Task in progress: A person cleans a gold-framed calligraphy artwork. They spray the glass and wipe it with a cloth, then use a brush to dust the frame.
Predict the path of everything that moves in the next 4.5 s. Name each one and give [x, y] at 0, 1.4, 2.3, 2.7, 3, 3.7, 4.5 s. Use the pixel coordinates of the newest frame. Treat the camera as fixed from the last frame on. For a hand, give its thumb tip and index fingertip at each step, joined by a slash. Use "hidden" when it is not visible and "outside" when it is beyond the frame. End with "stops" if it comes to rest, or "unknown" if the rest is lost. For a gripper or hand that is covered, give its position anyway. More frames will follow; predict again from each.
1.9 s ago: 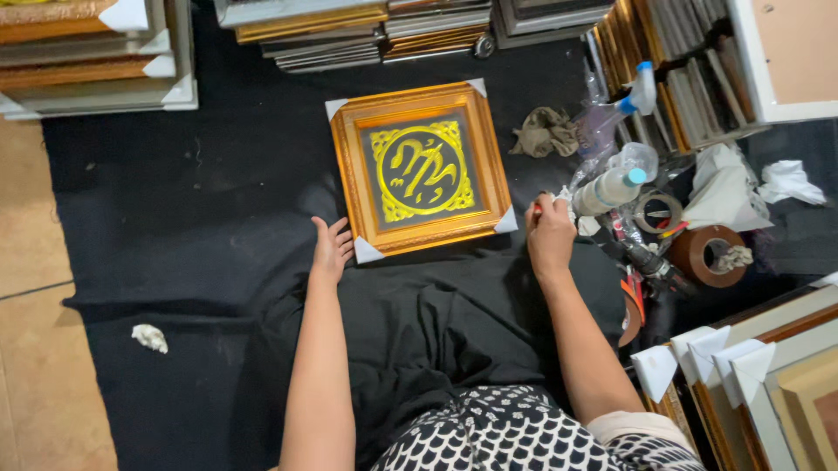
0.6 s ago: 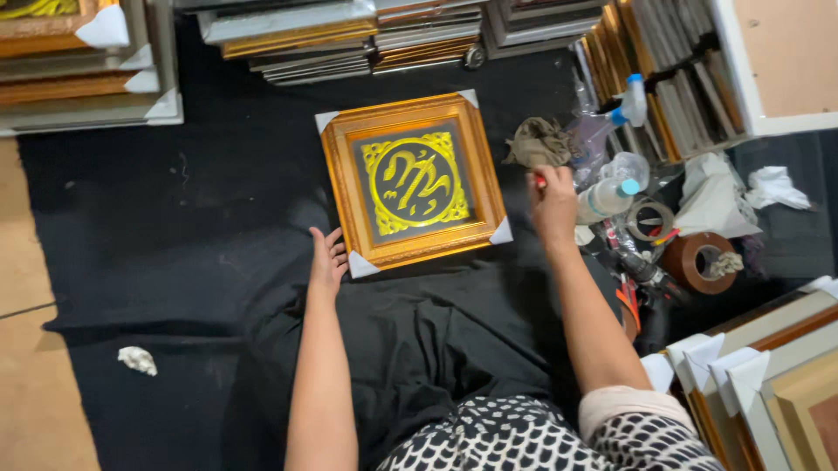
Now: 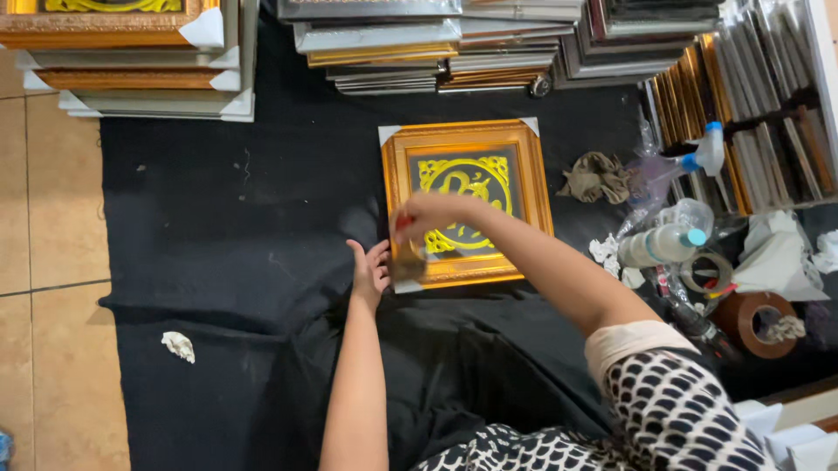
paintbrush with red-tipped wooden handle: [407, 249] [476, 99] [536, 109] [533, 120] [548, 127] [548, 180] [593, 253]
left hand: [347, 241]/[388, 241] [403, 259]/[386, 244] stops
right hand: [395, 244]/[406, 241] [479, 77]/[480, 78] [541, 87]/[545, 87] [539, 101]/[541, 93] [569, 100]/[573, 100] [548, 174]/[551, 172] [603, 241]/[603, 238]

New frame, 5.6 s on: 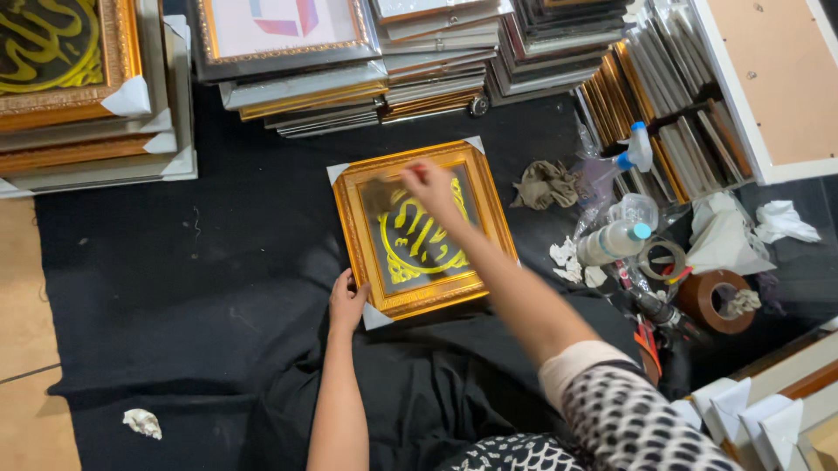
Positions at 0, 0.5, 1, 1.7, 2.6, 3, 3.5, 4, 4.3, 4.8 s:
paintbrush with red-tipped wooden handle: [390, 190] [470, 168] [464, 236] [452, 266] [428, 239] [391, 234] [475, 171] [468, 178] [484, 213] [465, 262]
left hand: [370, 283]/[352, 269] [368, 284]/[350, 271] [370, 284]/[348, 267] [370, 269]/[342, 258] [361, 256]/[346, 251] stops
right hand: [398, 174]/[400, 170] [477, 151]/[476, 151] [470, 213]/[476, 211] [460, 266]/[456, 257] [440, 221]/[433, 224] [383, 220]/[388, 216] [482, 147]/[483, 146] [468, 172]/[473, 172] [491, 188]/[491, 190] [477, 246]/[466, 254]

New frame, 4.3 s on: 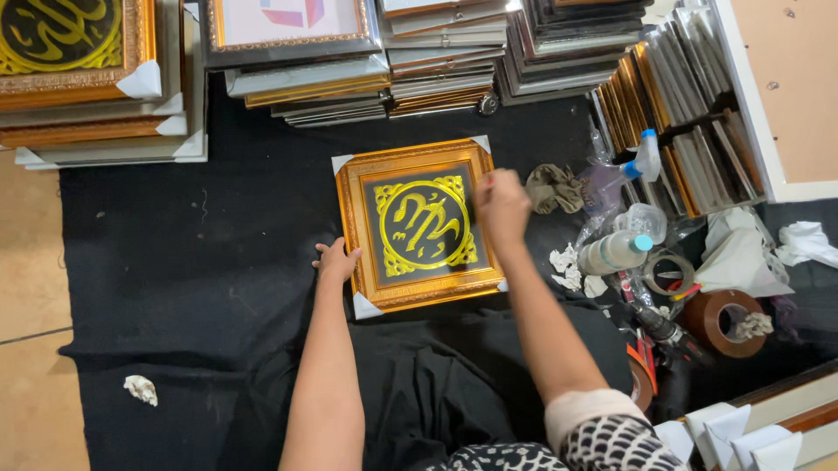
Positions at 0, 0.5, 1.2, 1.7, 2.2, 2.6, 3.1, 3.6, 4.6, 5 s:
paintbrush with red-tipped wooden handle: [479, 209] [455, 257] [483, 205] [483, 193] [387, 182] [489, 170] [451, 233] [417, 280] [500, 119] [581, 275]
right hand: [488, 184]/[487, 186] [468, 241]/[457, 249] [482, 179]/[489, 180] [473, 166]/[480, 168] [389, 175]/[391, 172] [493, 155]/[493, 152] [458, 220]/[457, 221] [424, 277]/[425, 272] [500, 125]/[501, 117] [578, 270]/[577, 261]

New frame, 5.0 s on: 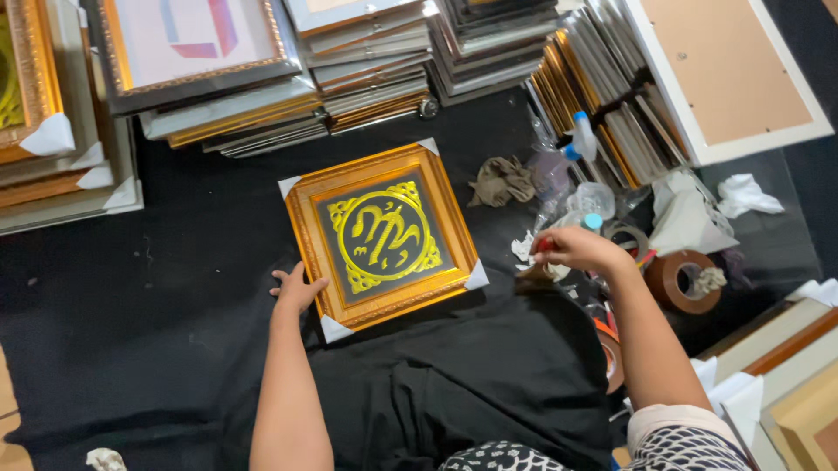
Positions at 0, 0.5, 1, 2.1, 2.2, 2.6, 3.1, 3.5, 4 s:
paintbrush with red-tipped wooden handle: [538, 266] [510, 260] stops
purple spray bottle with blue and white trigger: [555, 166] [555, 166] [554, 174] [432, 325] [436, 322] [547, 188] [555, 163] stops
gray-brown cloth: [501, 182] [501, 182] [501, 182] [501, 182] [501, 182] [501, 182] [501, 182] [492, 182] [516, 168]
right hand: [534, 262]/[532, 252] [535, 187]/[553, 174] [556, 125]/[575, 121] [399, 270]/[415, 285] [398, 267]/[411, 269] [550, 146]/[568, 147] [558, 165]/[600, 151] [492, 180]/[492, 178] [556, 161]/[550, 166]

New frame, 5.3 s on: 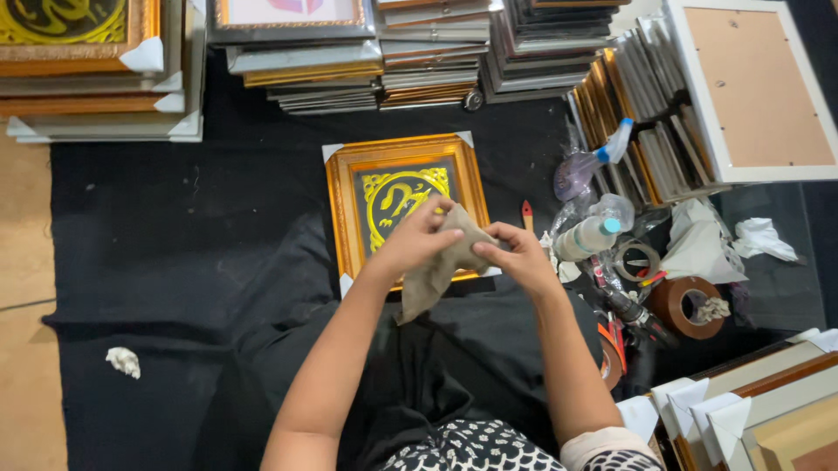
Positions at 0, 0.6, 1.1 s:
gray-brown cloth: [445, 258] [497, 215] [425, 217]
left hand: [461, 238]/[460, 211] [514, 266]/[493, 233] [327, 221]/[323, 215]
right hand: [472, 248]/[473, 241] [495, 202]/[518, 173] [421, 234]/[418, 215]

